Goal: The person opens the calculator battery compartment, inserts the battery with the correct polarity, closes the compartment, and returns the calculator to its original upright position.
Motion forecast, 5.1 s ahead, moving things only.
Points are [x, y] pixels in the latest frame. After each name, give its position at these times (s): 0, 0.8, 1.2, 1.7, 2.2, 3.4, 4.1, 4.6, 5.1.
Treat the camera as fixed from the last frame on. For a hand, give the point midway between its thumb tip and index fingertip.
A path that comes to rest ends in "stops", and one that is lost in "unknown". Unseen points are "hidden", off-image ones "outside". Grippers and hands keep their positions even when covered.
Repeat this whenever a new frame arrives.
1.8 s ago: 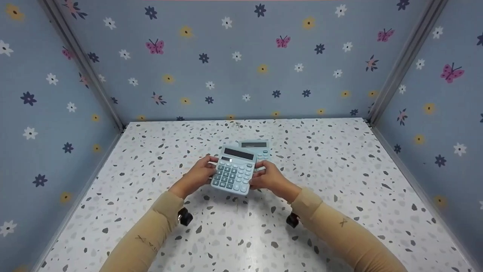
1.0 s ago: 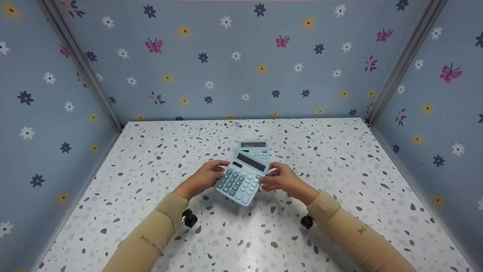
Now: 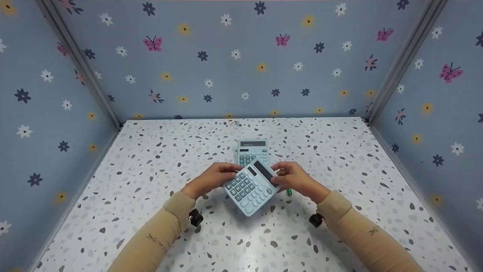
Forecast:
light blue calculator: [254, 187] [260, 183] [261, 184] [262, 184] [262, 185] [264, 176] [258, 168] stops
left hand: [234, 169] [236, 179] [238, 185] [243, 186] [243, 185] [243, 177] [241, 168] stops
right hand: [265, 173] [273, 169] [274, 169] [272, 170] [272, 171] [274, 156] [273, 156] [271, 157] [271, 160]

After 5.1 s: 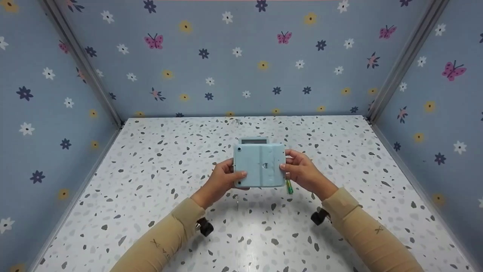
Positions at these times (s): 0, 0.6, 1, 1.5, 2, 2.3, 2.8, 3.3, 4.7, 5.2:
right hand: [272, 158] [269, 160] [269, 159] [270, 155] [261, 158] [259, 158] [260, 158] [259, 159] [260, 164] [260, 164]

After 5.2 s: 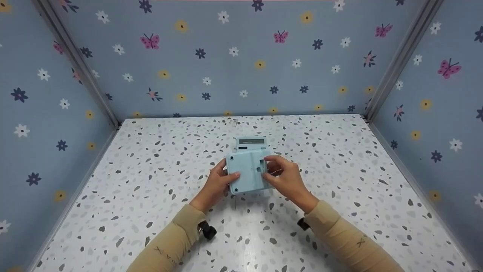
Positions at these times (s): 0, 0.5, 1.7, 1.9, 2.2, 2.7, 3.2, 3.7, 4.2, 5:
small light blue battery cover: [265, 167] [268, 163] [290, 147] [293, 146] [298, 146] [305, 147] [311, 150] [315, 157] [316, 163] [314, 166]
right hand: [258, 164] [261, 158] [283, 142] [287, 141] [292, 140] [299, 141] [304, 145] [308, 152] [310, 160] [311, 162]

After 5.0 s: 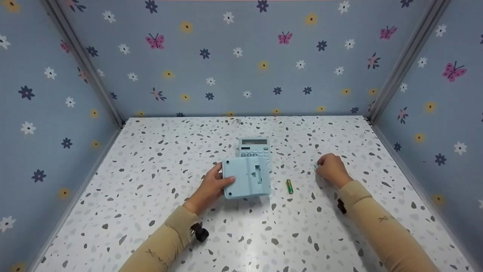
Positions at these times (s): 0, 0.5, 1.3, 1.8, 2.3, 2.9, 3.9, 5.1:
right hand: [313, 164] [314, 162] [308, 158] [301, 160] [295, 164] [289, 170] [283, 179] [279, 175]

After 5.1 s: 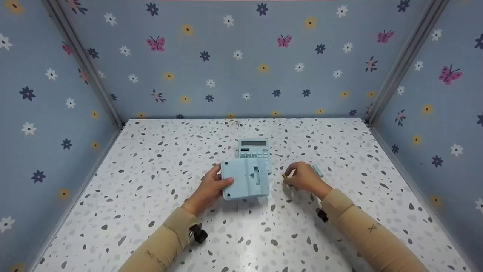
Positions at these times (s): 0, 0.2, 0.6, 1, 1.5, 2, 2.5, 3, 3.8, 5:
green and yellow battery: [286, 181] [285, 178] [286, 173] [285, 169] [284, 166] [283, 165] [283, 166] [280, 167] [272, 169] [263, 175]
right hand: [279, 176] [278, 173] [278, 168] [278, 165] [278, 163] [276, 161] [277, 159] [275, 160] [268, 162] [259, 168]

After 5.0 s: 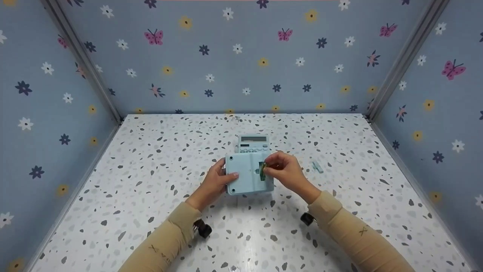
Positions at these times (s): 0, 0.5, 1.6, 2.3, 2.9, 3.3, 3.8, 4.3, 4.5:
right hand: [259, 163] [257, 162] [259, 156] [259, 159] [261, 160] [260, 159] [260, 159] [263, 156] [265, 155]

